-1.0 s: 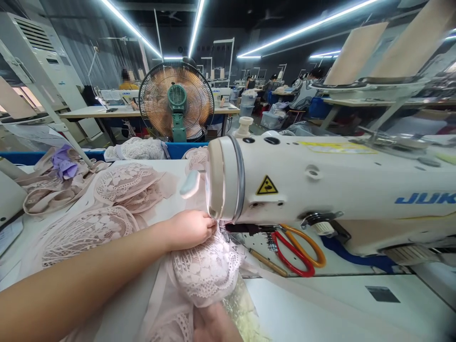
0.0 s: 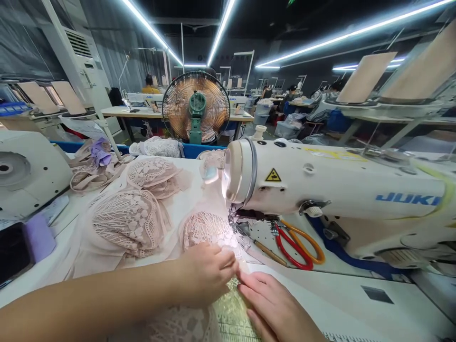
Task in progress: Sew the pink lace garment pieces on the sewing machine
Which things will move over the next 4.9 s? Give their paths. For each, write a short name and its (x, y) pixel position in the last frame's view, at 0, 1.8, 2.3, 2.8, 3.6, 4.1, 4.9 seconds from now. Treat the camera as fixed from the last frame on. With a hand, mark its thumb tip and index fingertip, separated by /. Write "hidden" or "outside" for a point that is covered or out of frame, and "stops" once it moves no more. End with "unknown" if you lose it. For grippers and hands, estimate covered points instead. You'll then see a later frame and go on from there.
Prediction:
pink lace bra: (203, 242) (194, 254) (197, 250) (205, 260) (210, 265) (210, 262) (209, 249)
right hand: (253, 308)/(236, 289) (245, 275)/(233, 255) unknown

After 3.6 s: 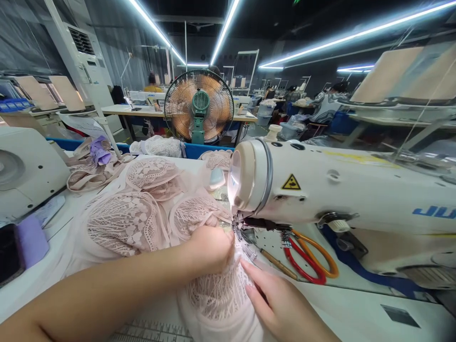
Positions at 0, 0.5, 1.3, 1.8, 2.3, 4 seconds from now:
pink lace bra: (212, 276) (213, 272) (212, 258) (214, 247) (217, 234) (215, 208)
left hand: (224, 255)/(227, 240) (222, 250)/(224, 243) (217, 232)/(221, 228) (201, 286)/(208, 230) (200, 237)/(209, 208) (224, 296)/(241, 281)
right hand: (248, 284)/(236, 258) (248, 277)/(236, 254) (252, 267)/(240, 253) (258, 292)/(239, 265) (262, 279)/(235, 239) unknown

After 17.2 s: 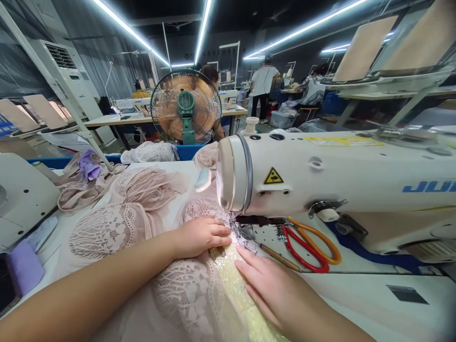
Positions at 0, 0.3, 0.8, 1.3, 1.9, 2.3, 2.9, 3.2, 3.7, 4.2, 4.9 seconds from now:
pink lace bra: (192, 264) (192, 256) (199, 240) (200, 266) (212, 274) (214, 269) (212, 256) (217, 250) (216, 232) (216, 226) (215, 222)
left hand: (222, 245)/(231, 243) (221, 235)/(230, 233) (223, 276)/(223, 272) (216, 234)/(219, 236) (223, 240)/(224, 241) (224, 233)/(222, 235) (217, 232)/(218, 234) (212, 284)/(211, 236) (207, 245)/(211, 211) (207, 230)/(211, 205) (207, 210)/(210, 198)
right hand: (251, 281)/(234, 267) (251, 282)/(234, 267) (269, 294)/(253, 277) unknown

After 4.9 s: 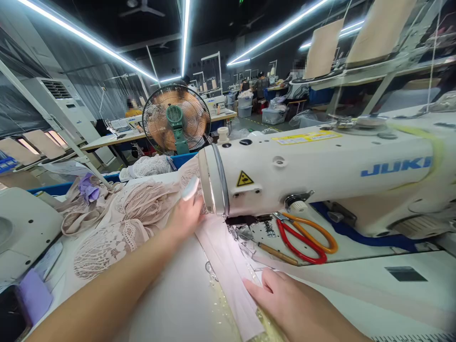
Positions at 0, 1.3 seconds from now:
pink lace bra: (212, 228) (205, 212)
left hand: (204, 218)/(205, 205) (224, 262)/(228, 259)
right hand: (290, 322)/(252, 294) (268, 283)/(238, 255)

